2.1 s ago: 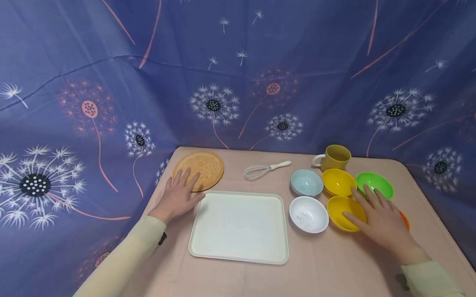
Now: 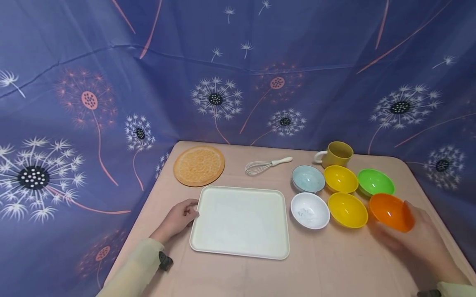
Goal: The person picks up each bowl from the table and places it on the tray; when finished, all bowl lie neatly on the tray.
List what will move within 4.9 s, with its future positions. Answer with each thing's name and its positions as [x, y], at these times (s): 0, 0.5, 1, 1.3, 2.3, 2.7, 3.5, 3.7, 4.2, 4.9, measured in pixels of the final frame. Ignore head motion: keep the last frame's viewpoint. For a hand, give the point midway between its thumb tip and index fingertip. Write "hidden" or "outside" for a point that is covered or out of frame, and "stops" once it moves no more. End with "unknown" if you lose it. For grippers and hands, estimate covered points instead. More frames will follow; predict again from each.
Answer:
orange bowl: [391, 213] [371, 201] [325, 190] [302, 189] [223, 198] [211, 193] stops
right hand: [392, 214] [379, 201] [333, 191] [308, 189] [227, 198] [216, 194] [229, 190] [258, 181] [337, 176] [388, 183]

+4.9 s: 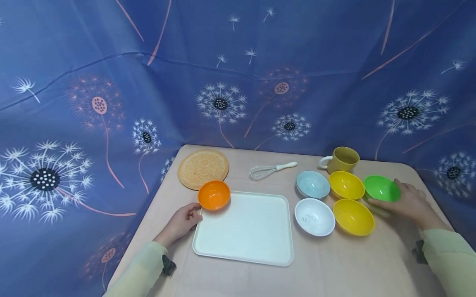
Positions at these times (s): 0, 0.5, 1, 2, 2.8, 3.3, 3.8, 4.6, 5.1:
green bowl: [383, 190] [382, 189] [384, 190] [368, 191] [294, 202] [253, 217] [225, 232] [210, 238] [207, 238]
right hand: [396, 190] [394, 192] [397, 193] [372, 192] [299, 202] [258, 218] [228, 233] [213, 239] [210, 241]

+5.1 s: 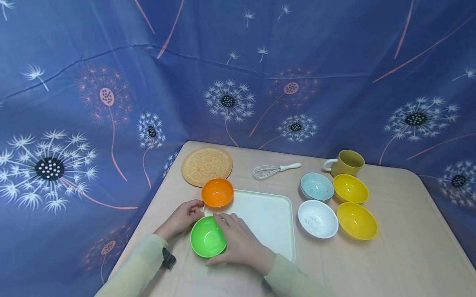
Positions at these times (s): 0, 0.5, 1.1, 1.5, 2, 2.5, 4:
yellow bowl: [358, 221] [358, 221] [358, 221] [358, 221] [357, 220] [358, 220] [285, 195]
right hand: [213, 239] [257, 225] [350, 219] [365, 222] [363, 222] [366, 221] [291, 195]

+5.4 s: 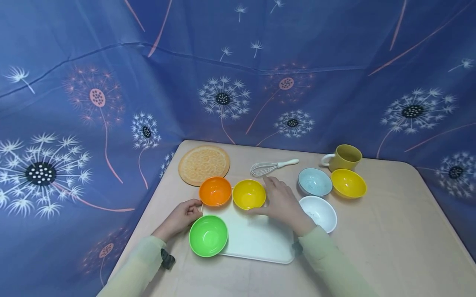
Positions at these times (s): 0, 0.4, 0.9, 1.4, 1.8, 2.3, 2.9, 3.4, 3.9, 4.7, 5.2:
yellow bowl: [349, 184] [349, 184] [348, 182] [347, 182] [347, 183] [355, 183] [353, 184] [327, 191] [298, 206] [257, 234] [246, 238]
right hand: [262, 194] [316, 180] [356, 185] [352, 185] [354, 185] [365, 183] [360, 185] [333, 190] [303, 205] [259, 237] [250, 240]

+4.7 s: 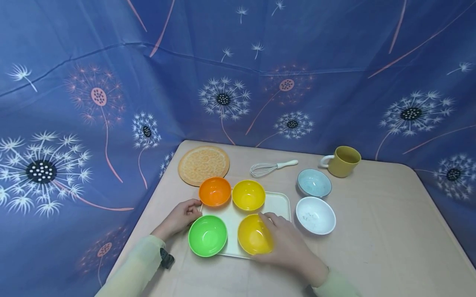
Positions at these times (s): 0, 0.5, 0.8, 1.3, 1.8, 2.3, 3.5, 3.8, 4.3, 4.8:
yellow bowl: [257, 234] [245, 238] [242, 240] stops
white bowl: [316, 215] [316, 215] [316, 215] [316, 215] [316, 215] [315, 216] [307, 223] [294, 229] [281, 237] [281, 238]
right hand: [259, 237] [249, 240] [246, 242] [265, 230] [317, 217] [322, 218] [313, 225] [301, 230] [286, 237] [285, 240]

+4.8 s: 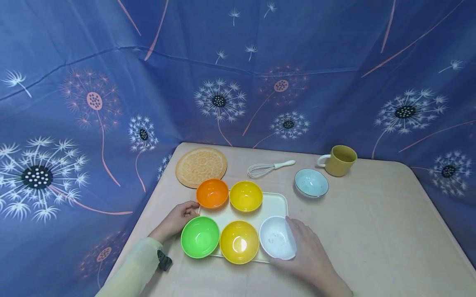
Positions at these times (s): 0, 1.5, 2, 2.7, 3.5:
light blue bowl: [312, 183] [310, 182] [309, 182] [283, 190] [278, 195]
right hand: [282, 240] [315, 182] [315, 182] [289, 189] [282, 197]

